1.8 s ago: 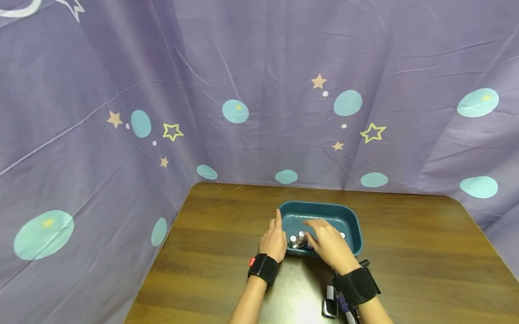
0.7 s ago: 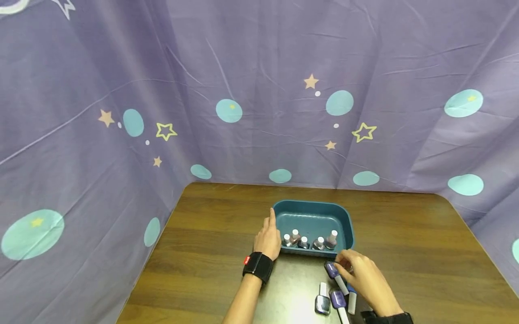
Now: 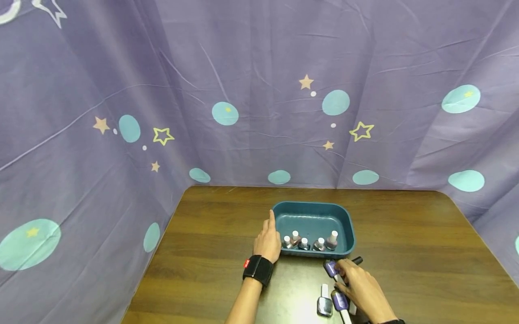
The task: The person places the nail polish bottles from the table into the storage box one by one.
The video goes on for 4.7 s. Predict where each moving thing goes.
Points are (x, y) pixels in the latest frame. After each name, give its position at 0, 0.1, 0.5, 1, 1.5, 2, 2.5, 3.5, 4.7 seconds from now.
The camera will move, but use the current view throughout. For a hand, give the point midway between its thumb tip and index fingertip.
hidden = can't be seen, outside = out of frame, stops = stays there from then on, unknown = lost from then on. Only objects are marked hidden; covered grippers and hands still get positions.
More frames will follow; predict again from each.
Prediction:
purple nail polish bottle: (333, 271) (333, 271) (333, 271) (330, 268) (333, 268) (341, 256) (346, 244) (342, 242) (343, 241)
right hand: (329, 278) (330, 277) (333, 274) (333, 272) (331, 262) (335, 247) (341, 237) (334, 238) (350, 235)

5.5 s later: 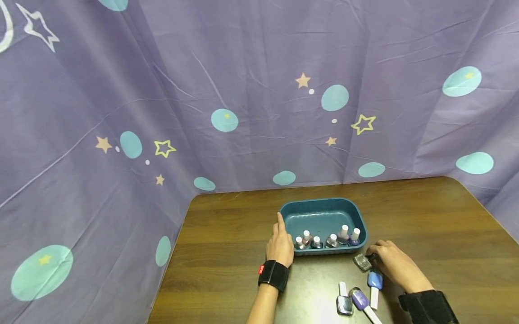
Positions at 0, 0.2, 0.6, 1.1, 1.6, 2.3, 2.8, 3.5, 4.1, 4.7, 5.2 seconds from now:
dark nail polish bottle with black cap: (364, 262) (364, 262) (364, 263) (363, 262) (357, 253) (353, 242) (349, 240) (344, 241) stops
right hand: (364, 258) (365, 261) (365, 263) (358, 258) (353, 250) (350, 240) (346, 237) (340, 242) (339, 240) (333, 270) (326, 275)

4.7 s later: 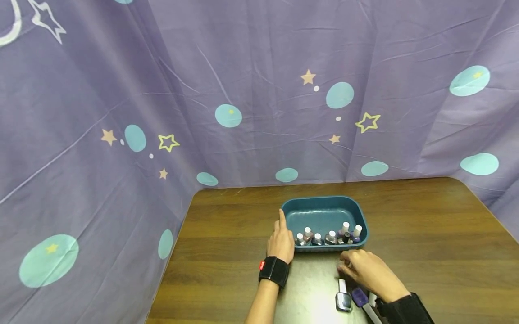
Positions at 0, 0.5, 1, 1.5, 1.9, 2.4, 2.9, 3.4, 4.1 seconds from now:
dark nail polish bottle with white cap: (343, 298) (343, 298) (343, 299) (344, 300) (344, 297) (343, 289) (346, 270) (341, 242) (331, 225)
right hand: (334, 267) (326, 272) (324, 277) (327, 279) (328, 280) (333, 276) (340, 260) (333, 234) (323, 219)

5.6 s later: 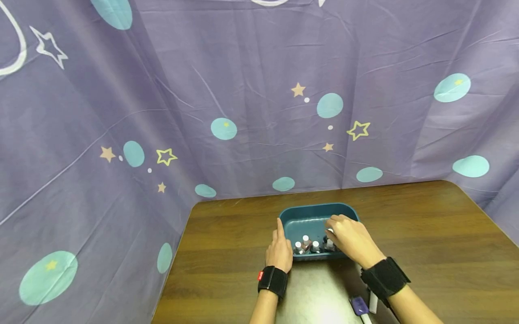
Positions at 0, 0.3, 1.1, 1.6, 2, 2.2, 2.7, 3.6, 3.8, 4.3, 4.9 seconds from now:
purple nail polish bottle: (361, 309) (361, 309) (361, 309) (361, 309) (356, 303) (354, 301) (350, 294) (347, 278) (351, 267) (343, 244) (325, 235)
right hand: (320, 231) (329, 248) (338, 292) (338, 299) (337, 297) (345, 301) (344, 293) (343, 276) (345, 268) (337, 243) (317, 234)

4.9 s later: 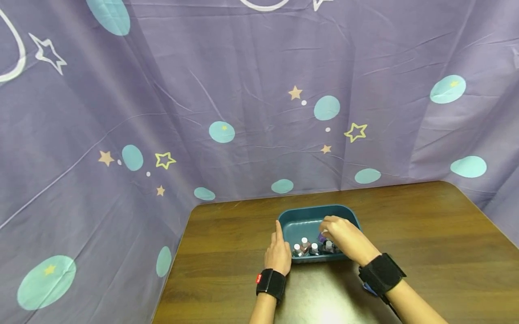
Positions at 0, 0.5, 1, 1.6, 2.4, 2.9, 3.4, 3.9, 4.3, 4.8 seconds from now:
blue nail polish bottle: (370, 288) (370, 288) (370, 288) (370, 288) (377, 286) (374, 286) (369, 282) (364, 280) (366, 274) (362, 254)
right hand: (315, 235) (317, 243) (312, 241) (330, 247) (365, 288) (365, 284) (362, 279) (356, 278) (353, 269) (353, 250)

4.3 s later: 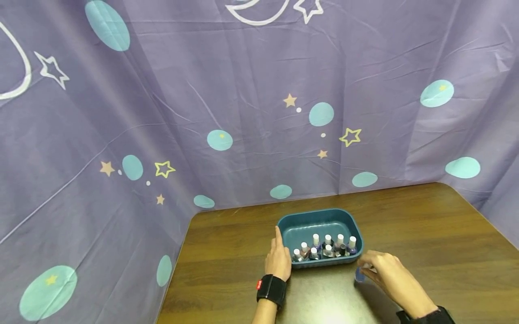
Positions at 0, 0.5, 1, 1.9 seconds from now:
blue nail polish bottle: (361, 274) (357, 254) (348, 240) (346, 232)
right hand: (352, 272) (350, 252) (341, 238) (337, 228)

